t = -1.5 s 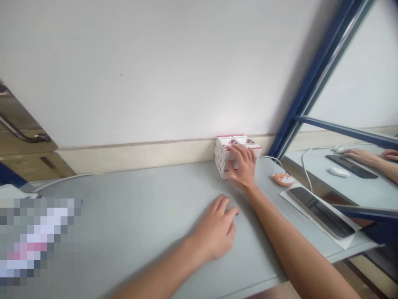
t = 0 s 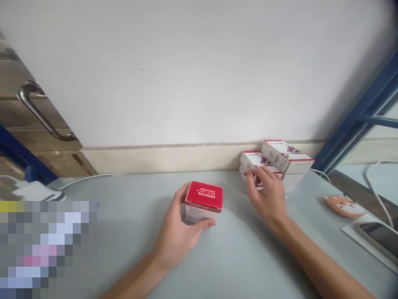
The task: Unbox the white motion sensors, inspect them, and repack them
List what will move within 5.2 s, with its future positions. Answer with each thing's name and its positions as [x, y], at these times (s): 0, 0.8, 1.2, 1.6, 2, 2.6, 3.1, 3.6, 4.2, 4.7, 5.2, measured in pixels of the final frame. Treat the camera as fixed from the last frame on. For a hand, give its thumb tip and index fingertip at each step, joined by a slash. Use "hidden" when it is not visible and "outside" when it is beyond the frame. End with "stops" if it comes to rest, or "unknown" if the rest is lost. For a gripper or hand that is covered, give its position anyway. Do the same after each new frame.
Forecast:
white and red cardboard box: [203, 203] [210, 212] [206, 211] [212, 207] [204, 204] [199, 196] [204, 202] [203, 197] [204, 199] [202, 202] [199, 196]
small white mounting bracket: hidden hidden hidden hidden [210, 198] [205, 191] [212, 196] [263, 163] [264, 163] [268, 166] [268, 166]
left hand: [212, 218]/[192, 184] [209, 223]/[205, 195] [213, 228]/[207, 216] [209, 229]/[210, 219] [212, 226]/[194, 184] [200, 208]/[191, 180] [205, 211]/[204, 188] [200, 208]/[197, 182] [201, 210]/[199, 185] [203, 211]/[204, 188] [200, 208]/[197, 183]
right hand: [248, 173]/[246, 178] [214, 218]/[214, 199] [225, 214]/[217, 205] [240, 180]/[229, 180] [235, 190]/[221, 180] [232, 203]/[222, 206] [215, 204]/[214, 197] [258, 165]/[260, 157] [271, 160]/[265, 158] [228, 215]/[210, 216] [219, 219]/[219, 209]

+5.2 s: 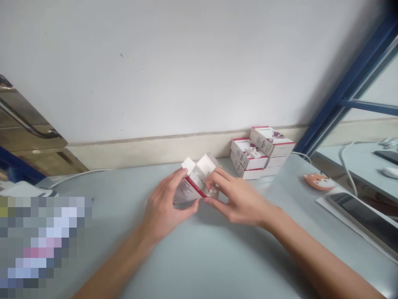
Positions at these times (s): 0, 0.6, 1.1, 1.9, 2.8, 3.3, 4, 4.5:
white and red cardboard box: [192, 184] [194, 184] [192, 186] [194, 188] [190, 187] [167, 179] [161, 176] [161, 176]
white motion sensor: hidden hidden hidden hidden [207, 173] [218, 170] [209, 192] [196, 202]
clear plastic bag: hidden hidden hidden hidden [209, 171] [222, 167] [214, 179] [243, 146]
left hand: [192, 195]/[186, 171] [191, 194]/[187, 171] [192, 195]/[187, 172] [195, 198]/[198, 179] [191, 193]/[199, 175] [170, 190]/[183, 168] [198, 192]/[211, 196] [199, 202]/[204, 191]
right hand: [209, 202]/[209, 193] [257, 146]/[261, 146] [255, 149]/[257, 147] [211, 188]/[207, 182] [228, 172]/[222, 173] [243, 151]/[238, 160] [232, 156]/[232, 163] [269, 166]/[260, 159]

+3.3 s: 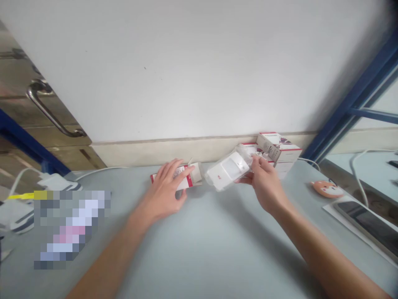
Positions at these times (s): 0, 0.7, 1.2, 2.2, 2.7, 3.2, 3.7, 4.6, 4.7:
white motion sensor: [226, 171] [218, 190] [205, 200] [213, 205] [219, 213] [212, 214] [212, 215] [209, 214] [209, 213]
clear plastic bag: [230, 169] [224, 179] [253, 150] [211, 172] stops
left hand: [181, 188]/[194, 168] [208, 190]/[219, 195] [208, 199]/[212, 190] [205, 196]/[220, 194] [212, 205]/[227, 202] [206, 202]/[219, 206] [205, 204]/[220, 206] [201, 203]/[215, 197] [202, 203]/[215, 196]
right hand: [250, 155]/[245, 163] [241, 159]/[240, 165] [275, 169]/[267, 163] [237, 160]/[232, 168] [305, 128]/[293, 137] [318, 127]/[302, 137] [315, 129]/[298, 145] [298, 137]/[284, 145] [291, 141]/[278, 146]

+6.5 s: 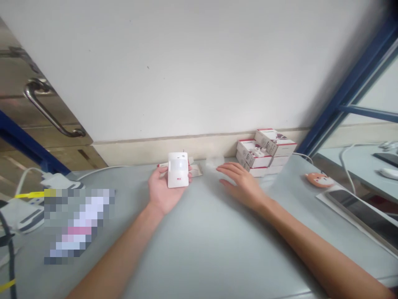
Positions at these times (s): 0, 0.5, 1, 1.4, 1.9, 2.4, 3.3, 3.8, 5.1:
white motion sensor: [178, 169] [197, 182] [208, 194] [208, 194] [214, 197] [213, 193] [213, 185] [217, 182] [218, 182]
clear plastic bag: [215, 164] [238, 160] [236, 163] [232, 165] [236, 166] [234, 168] [217, 163] [217, 162] [220, 176]
left hand: [170, 167]/[182, 159] [190, 175]/[201, 168] [202, 186]/[215, 184] [203, 182]/[211, 167] [208, 183]/[212, 169] [208, 181]/[217, 174] [209, 180]/[207, 178] [213, 187]/[211, 173] [216, 198]/[214, 188]
right hand: [222, 179]/[215, 171] [260, 151]/[261, 150] [255, 154]/[256, 155] [252, 154]/[251, 155] [256, 151]/[255, 153] [252, 153]/[252, 154] [223, 179]/[216, 173] [225, 184]/[220, 177] [223, 194]/[216, 191]

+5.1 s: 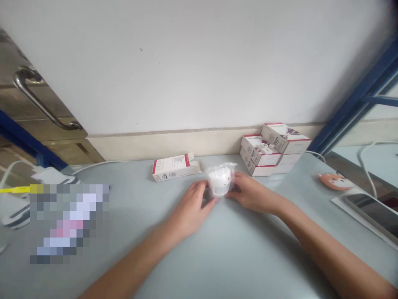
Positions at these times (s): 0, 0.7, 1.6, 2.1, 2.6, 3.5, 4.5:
white motion sensor: [220, 181] [218, 179] [216, 178] [202, 172] [197, 173] [200, 174] [214, 182]
clear plastic bag: [221, 175] [217, 173] [216, 173] [203, 172] [201, 173] [200, 172] [216, 181]
left hand: [216, 199]/[215, 188] [217, 196]/[214, 182] [218, 194]/[215, 180] [205, 175]/[202, 166] [208, 178]/[197, 163] [212, 181]/[205, 170] [212, 191]/[211, 173]
right hand: [224, 195]/[217, 191] [221, 198]/[216, 185] [219, 196]/[214, 184] [222, 177]/[224, 188] [227, 166]/[222, 169] [217, 180]/[218, 182] [230, 176]/[230, 172]

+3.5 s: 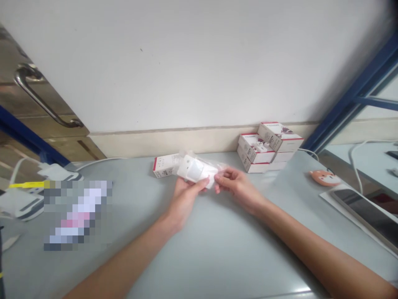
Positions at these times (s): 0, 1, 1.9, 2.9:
white motion sensor: [198, 171] [211, 179] [212, 170] [205, 178]
clear plastic bag: [198, 169] [213, 178] [211, 169] [205, 174]
left hand: [209, 178]/[203, 168] [210, 187]/[209, 170] [204, 171]/[206, 177] [189, 164]/[201, 164]
right hand: [214, 177]/[215, 179] [226, 173]/[227, 170] [227, 171]/[227, 164] [207, 201]/[208, 161]

